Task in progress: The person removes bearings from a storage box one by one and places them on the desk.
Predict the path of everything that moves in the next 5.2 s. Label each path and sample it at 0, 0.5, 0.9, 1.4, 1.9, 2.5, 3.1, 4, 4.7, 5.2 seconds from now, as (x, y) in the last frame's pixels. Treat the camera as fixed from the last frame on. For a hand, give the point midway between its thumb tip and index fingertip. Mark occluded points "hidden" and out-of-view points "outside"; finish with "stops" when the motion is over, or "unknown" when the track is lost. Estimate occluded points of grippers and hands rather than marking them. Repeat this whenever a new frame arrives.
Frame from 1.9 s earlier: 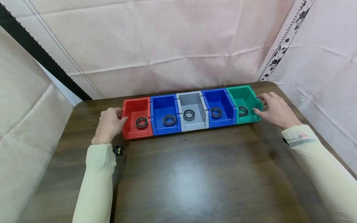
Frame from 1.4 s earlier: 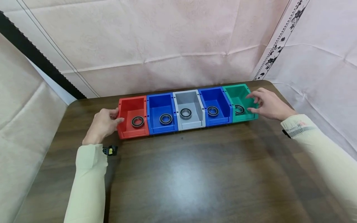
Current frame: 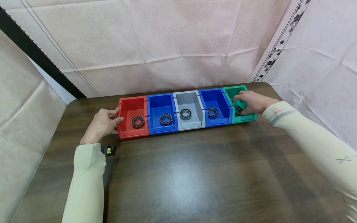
black and silver ring bearing: (238, 111) (238, 111) (238, 110) (237, 109) (237, 109) (238, 109) (239, 108) (243, 106) (250, 106) (251, 110)
right hand: (235, 109) (235, 109) (234, 109) (233, 110) (234, 111) (234, 110) (235, 112) (239, 110) (244, 111) (246, 114)

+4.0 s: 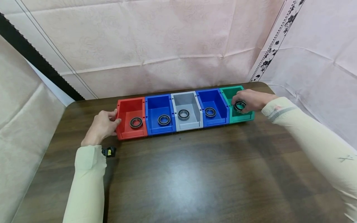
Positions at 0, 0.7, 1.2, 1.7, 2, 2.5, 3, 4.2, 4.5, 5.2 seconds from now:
black and silver ring bearing: (240, 105) (246, 106) (248, 110) (250, 113) (252, 115) (253, 119) (253, 123) (250, 130) (249, 131) (247, 133)
right hand: (236, 110) (241, 111) (243, 114) (245, 118) (247, 119) (248, 122) (248, 127) (246, 134) (244, 135) (241, 136)

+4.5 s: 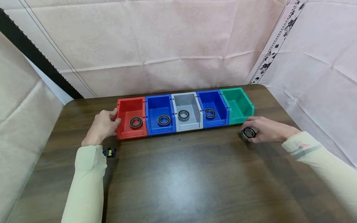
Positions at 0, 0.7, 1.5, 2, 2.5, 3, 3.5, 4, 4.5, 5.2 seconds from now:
right hand: (244, 137) (241, 137) (240, 139) (238, 139) (238, 132) (237, 125) (233, 115) (228, 113) (225, 108) (220, 106)

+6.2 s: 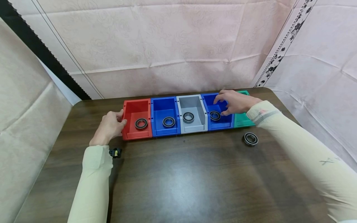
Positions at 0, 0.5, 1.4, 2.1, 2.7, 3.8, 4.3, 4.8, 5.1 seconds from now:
black and silver ring bearing: (215, 116) (215, 116) (214, 115) (213, 116) (213, 116) (216, 113) (217, 113) (220, 114) (222, 116)
right hand: (216, 110) (214, 114) (210, 116) (210, 116) (210, 117) (212, 117) (213, 118) (217, 120) (218, 122)

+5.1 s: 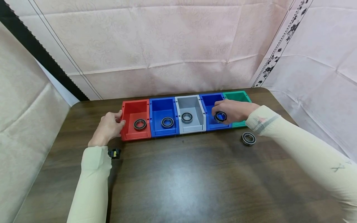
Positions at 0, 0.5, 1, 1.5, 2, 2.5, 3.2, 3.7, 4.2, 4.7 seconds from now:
black and silver ring bearing: (220, 116) (221, 120) (224, 123) (225, 128) (223, 133) (223, 137) (222, 140) stops
right hand: (217, 122) (216, 125) (219, 128) (220, 132) (219, 137) (218, 141) (218, 145) (218, 145) (217, 139) (211, 130)

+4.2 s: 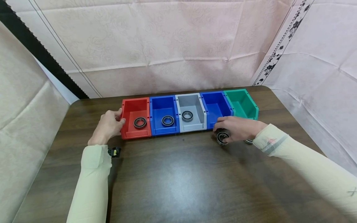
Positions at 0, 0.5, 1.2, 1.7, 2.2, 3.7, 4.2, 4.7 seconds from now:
right hand: (218, 138) (212, 129) (204, 119) (197, 116) (190, 114) (183, 117) stops

